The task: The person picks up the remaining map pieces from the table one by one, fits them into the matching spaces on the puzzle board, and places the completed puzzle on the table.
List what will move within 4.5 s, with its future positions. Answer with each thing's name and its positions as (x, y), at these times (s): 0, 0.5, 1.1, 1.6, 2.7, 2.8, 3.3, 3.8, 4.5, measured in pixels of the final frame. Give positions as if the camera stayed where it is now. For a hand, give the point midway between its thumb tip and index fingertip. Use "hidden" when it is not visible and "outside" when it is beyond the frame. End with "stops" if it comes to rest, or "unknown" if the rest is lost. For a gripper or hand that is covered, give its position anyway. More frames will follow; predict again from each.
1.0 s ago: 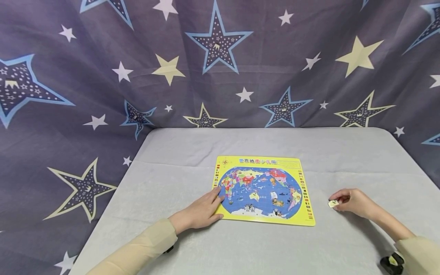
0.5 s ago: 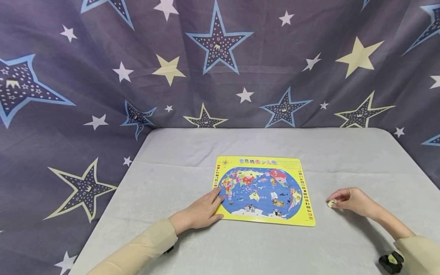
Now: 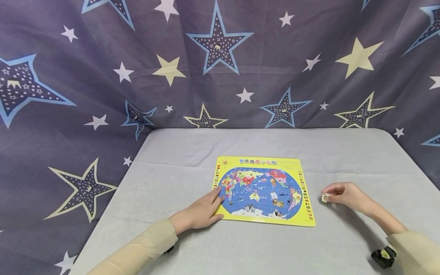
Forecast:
small yellow map puzzle piece: (324, 198) (310, 194) (293, 192) (278, 191) (259, 194) (258, 195) (256, 195) stops
right hand: (318, 195) (304, 192) (288, 189) (274, 187) (255, 191) (254, 191) (251, 192) (250, 193) (249, 195)

